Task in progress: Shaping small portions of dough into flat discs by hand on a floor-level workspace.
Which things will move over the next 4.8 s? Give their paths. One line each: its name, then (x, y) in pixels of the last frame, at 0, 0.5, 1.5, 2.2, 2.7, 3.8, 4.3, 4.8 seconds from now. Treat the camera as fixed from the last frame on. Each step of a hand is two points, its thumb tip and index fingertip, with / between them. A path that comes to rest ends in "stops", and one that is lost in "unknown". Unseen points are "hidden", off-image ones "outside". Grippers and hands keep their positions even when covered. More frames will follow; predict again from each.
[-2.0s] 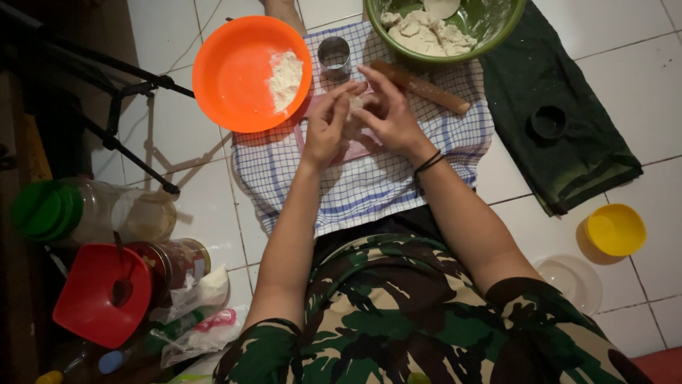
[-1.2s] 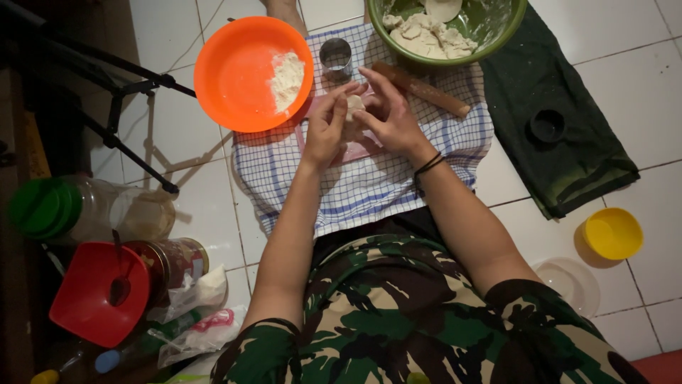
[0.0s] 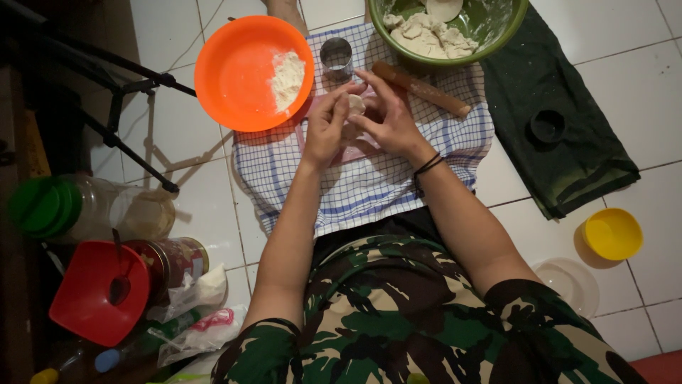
left hand: (347, 98)/(359, 87) (355, 106)/(362, 90) (346, 98)/(361, 89) (350, 101)/(361, 88) (353, 103)/(363, 92) (346, 99)/(349, 79) (345, 95)/(344, 95) (352, 99)/(348, 91)
right hand: (354, 123)/(356, 69) (359, 120)/(355, 72) (353, 119)/(359, 68) (352, 118)/(359, 67) (352, 121)/(354, 70) (360, 102)/(361, 78) (352, 109)/(357, 94) (346, 112)/(352, 92)

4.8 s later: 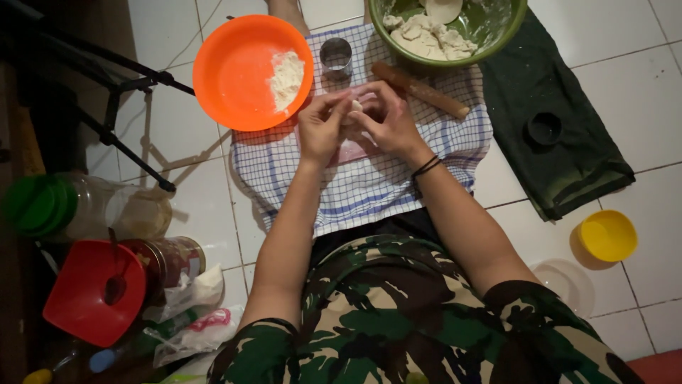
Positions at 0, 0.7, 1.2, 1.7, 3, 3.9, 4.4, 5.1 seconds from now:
left hand: (352, 100)/(349, 92) (353, 97)/(358, 87) (367, 112)/(357, 78) (358, 109)/(350, 85) (360, 102)/(356, 90) (372, 122)/(372, 105) (372, 122)/(375, 116) (371, 120)/(376, 114)
right hand: (347, 112)/(353, 92) (351, 119)/(351, 84) (367, 100)/(367, 78) (361, 114)/(362, 76) (362, 94)/(359, 91) (368, 113)/(366, 112) (369, 120)/(363, 119) (370, 118)/(367, 116)

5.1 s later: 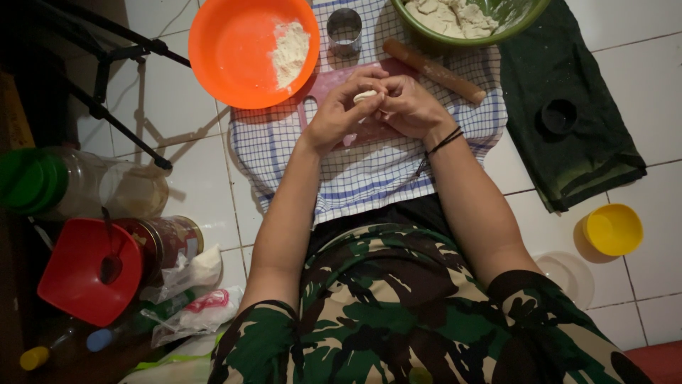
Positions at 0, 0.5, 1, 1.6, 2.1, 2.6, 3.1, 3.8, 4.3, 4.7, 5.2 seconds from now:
small white dough disc: (365, 96) (365, 95) (369, 78) (368, 79) (365, 83) (370, 79) (365, 83) (377, 85) (363, 84) (360, 78) (361, 85)
left hand: (379, 103)/(385, 96) (360, 94)/(370, 64) (366, 85)/(366, 69) (367, 80)/(365, 71) (370, 86)/(364, 67) (363, 83)/(356, 77) (361, 82)/(360, 81) (370, 97)/(366, 67) (364, 96)/(358, 73) (362, 92)/(357, 78) (367, 87)/(361, 73)
right hand: (378, 100)/(375, 99) (366, 96)/(361, 99) (375, 79)/(368, 75) (371, 86)/(366, 74) (367, 84)/(371, 76) (363, 88)/(369, 62) (362, 89)/(366, 80) (376, 77)/(376, 64) (407, 57)/(407, 49) (371, 84)/(364, 59) (357, 94)/(360, 75)

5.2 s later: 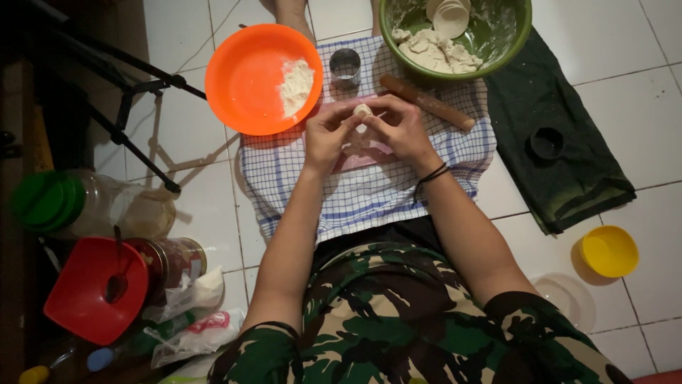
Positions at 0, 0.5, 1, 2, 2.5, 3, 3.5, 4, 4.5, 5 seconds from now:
right hand: (358, 120)/(361, 102) (363, 114)/(365, 105) (368, 113)/(367, 116) (357, 128)/(359, 108) (367, 113)/(370, 93) (364, 117)/(371, 96) (366, 125)/(367, 114) (360, 124)/(356, 97) (353, 133)/(357, 83) (361, 128)/(362, 91)

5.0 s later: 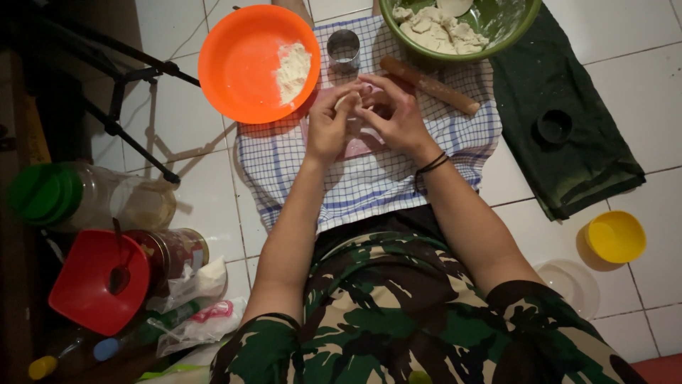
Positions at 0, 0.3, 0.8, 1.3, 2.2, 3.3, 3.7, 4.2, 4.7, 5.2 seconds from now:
small white dough disc: (350, 101) (359, 99) (363, 96) (358, 106) (359, 103) (356, 97) (358, 96) (357, 101) (354, 100) (360, 98)
left hand: (354, 97)/(361, 88) (356, 99)/(368, 85) (355, 96)/(366, 77) (351, 92)/(359, 71) (363, 102)/(367, 79) (353, 95)/(357, 73) (350, 92)/(358, 70) (353, 92)/(361, 67) (357, 94)/(361, 81) (352, 93)/(357, 72)
right hand: (359, 116)/(359, 77) (358, 113)/(369, 61) (362, 107)/(372, 63) (359, 124)/(360, 75) (363, 118)/(364, 62) (361, 115)/(364, 61) (364, 111)/(357, 76) (365, 106)/(357, 86) (361, 104)/(363, 91) (369, 98)/(366, 83)

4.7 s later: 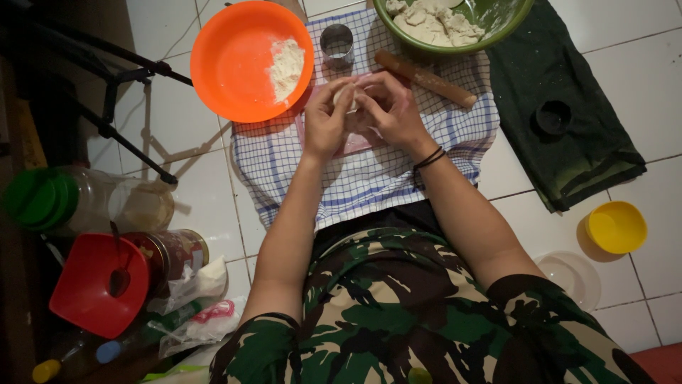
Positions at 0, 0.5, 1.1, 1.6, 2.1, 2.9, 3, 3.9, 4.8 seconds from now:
left hand: (351, 92)/(355, 79) (346, 91)/(350, 70) (345, 89)/(356, 80) (350, 93)/(359, 73) (347, 91)/(358, 76) (343, 93)/(357, 83) (343, 93)/(356, 79) (350, 92)/(361, 80) (346, 93)/(342, 65)
right hand: (355, 102)/(357, 88) (363, 96)/(360, 81) (357, 107)/(359, 75) (358, 109)/(359, 74) (355, 120)/(352, 65) (353, 115)/(352, 60) (352, 121)/(353, 59) (348, 111)/(357, 54) (354, 115)/(356, 59)

